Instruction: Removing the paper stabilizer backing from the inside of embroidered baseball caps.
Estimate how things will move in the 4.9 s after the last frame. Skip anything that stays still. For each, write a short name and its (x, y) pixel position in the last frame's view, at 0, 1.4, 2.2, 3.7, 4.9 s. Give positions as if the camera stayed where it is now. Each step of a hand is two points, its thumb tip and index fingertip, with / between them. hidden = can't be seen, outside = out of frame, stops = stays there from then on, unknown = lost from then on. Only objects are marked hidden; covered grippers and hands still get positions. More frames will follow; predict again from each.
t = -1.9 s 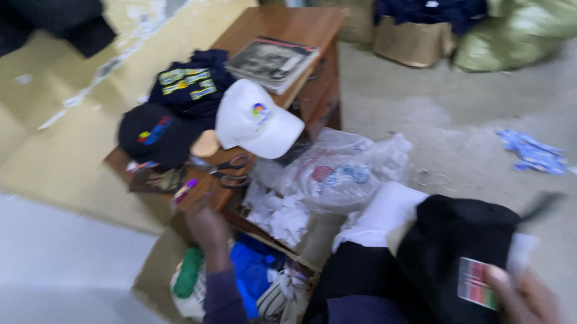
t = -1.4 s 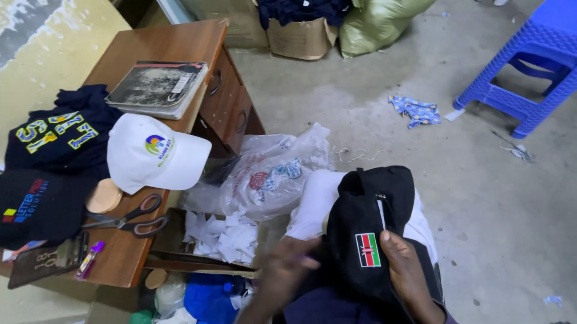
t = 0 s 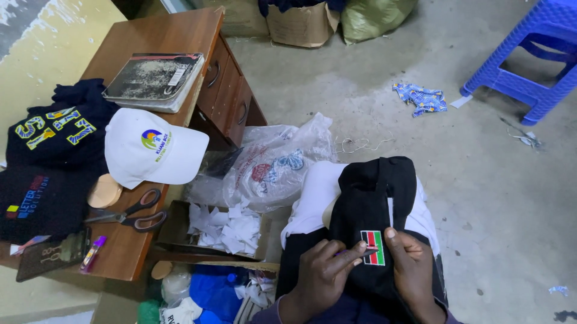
black cap with Kenyan flag patch: (368, 236) (363, 233) (354, 224) (346, 210) (351, 213)
purple thread snips: (364, 254) (138, 237) (111, 262) stops
white paper stabilizer backing: (390, 212) (376, 229) (320, 263) (360, 234) (373, 255)
left hand: (357, 258)/(365, 242) (145, 243)/(131, 234) (292, 269)/(303, 261) (349, 232)/(350, 235) (392, 301)/(380, 298)
right hand: (388, 230)/(384, 254) (365, 231)/(359, 221) (336, 261)/(327, 252) (356, 234)/(370, 249) (369, 240)/(366, 236)

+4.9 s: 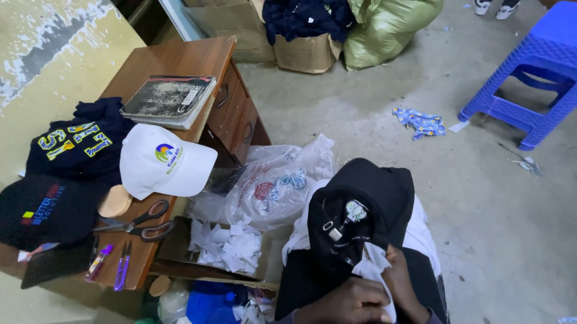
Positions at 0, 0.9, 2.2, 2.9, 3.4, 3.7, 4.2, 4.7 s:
black cap with Kenyan flag patch: (352, 229) (379, 224) (377, 232) (377, 229) (378, 238) (371, 240) (365, 244) (360, 247)
white paper stabilizer backing: (374, 272) (370, 249) (381, 247) (353, 273) (352, 273) (356, 288) (353, 295) (345, 297)
left hand: (392, 316)/(380, 313) (344, 248)/(343, 248) (366, 279)/(361, 282) (354, 288)/(374, 268) (365, 283)/(368, 244) (363, 276)/(362, 269) (342, 276)/(360, 271) (357, 315)/(366, 288)
right hand: (370, 258)/(367, 253) (377, 240)/(373, 243) (361, 246)/(378, 259) (380, 257)/(367, 281) (363, 269)/(382, 286) (358, 277)/(378, 287) (360, 277)/(390, 278) (352, 277)/(383, 280)

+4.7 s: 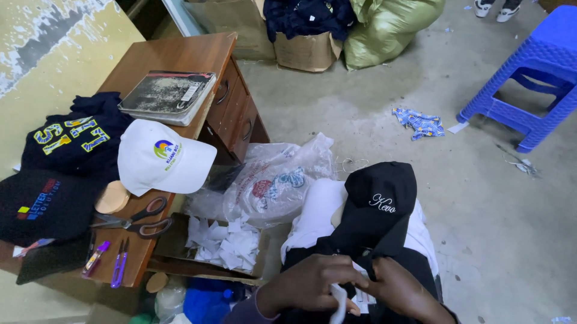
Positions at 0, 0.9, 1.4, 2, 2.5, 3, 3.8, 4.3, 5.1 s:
black cap with Kenyan flag patch: (361, 248) (351, 234) (369, 234) (386, 235) (350, 229) (350, 241) (351, 236) (364, 230) (364, 230)
white paper stabilizer backing: (345, 297) (349, 300) (222, 216) (232, 231) hidden hidden hidden hidden hidden
left hand: (358, 315)/(367, 288) (356, 285)/(346, 286) (240, 212)/(237, 211) (227, 231)/(227, 223) (336, 272)/(327, 235) (335, 264)/(341, 244) (337, 268)/(351, 260) (337, 257)/(347, 246) (357, 261)/(349, 246)
right hand: (351, 278)/(382, 281) (353, 290)/(364, 294) unknown

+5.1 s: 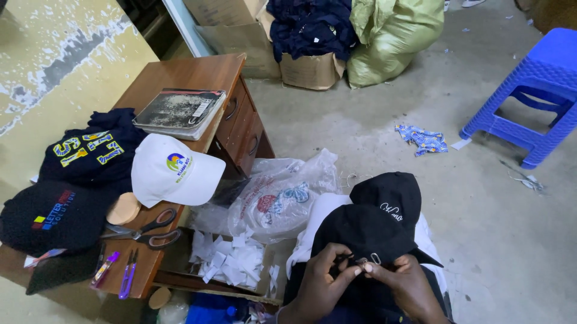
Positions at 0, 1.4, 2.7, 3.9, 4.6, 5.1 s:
left hand: (358, 268)/(350, 254) (352, 271)/(350, 278) (364, 279)/(359, 282) (360, 275)/(357, 276) (362, 275)/(360, 278) (359, 272)/(358, 280)
right hand: (364, 264)/(361, 258) (370, 263)/(369, 257) (366, 268)/(366, 240) (369, 261)/(373, 263) (366, 262)/(369, 257) (362, 266)/(365, 257)

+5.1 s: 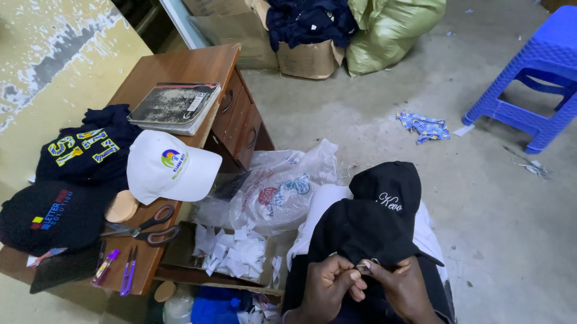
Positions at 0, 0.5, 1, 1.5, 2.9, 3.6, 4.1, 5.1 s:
black cap with Kenyan flag patch: (362, 236) (362, 225) (356, 231) (351, 233) (352, 228) (363, 240) (380, 252) (388, 255)
left hand: (358, 266)/(358, 274) (359, 273)/(357, 253) (357, 268)/(364, 261) (363, 266)/(356, 266) (376, 254)/(372, 251) (354, 272)/(347, 250) (367, 274)/(371, 256) (359, 268)/(360, 253)
right hand: (362, 260)/(365, 250) (365, 256)/(400, 275) (365, 259)/(388, 274) (357, 266)/(382, 278) (346, 273)/(362, 281) (372, 272)/(381, 260) (392, 278)/(384, 241) (377, 265)/(403, 284)

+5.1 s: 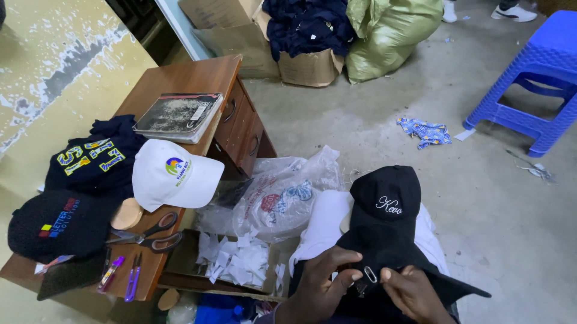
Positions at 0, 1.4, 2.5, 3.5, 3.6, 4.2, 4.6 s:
left hand: (358, 271)/(359, 257) (356, 285)/(360, 286) (356, 273)/(360, 269) (356, 285)/(357, 283) (354, 289)/(357, 285) (366, 278)/(367, 267) (365, 277)/(356, 250)
right hand: (379, 270)/(405, 289) (380, 294)/(371, 284) (396, 319)/(388, 303) (371, 293)/(382, 271) (370, 293)/(385, 270) (378, 283)/(386, 286) (372, 274)/(370, 264)

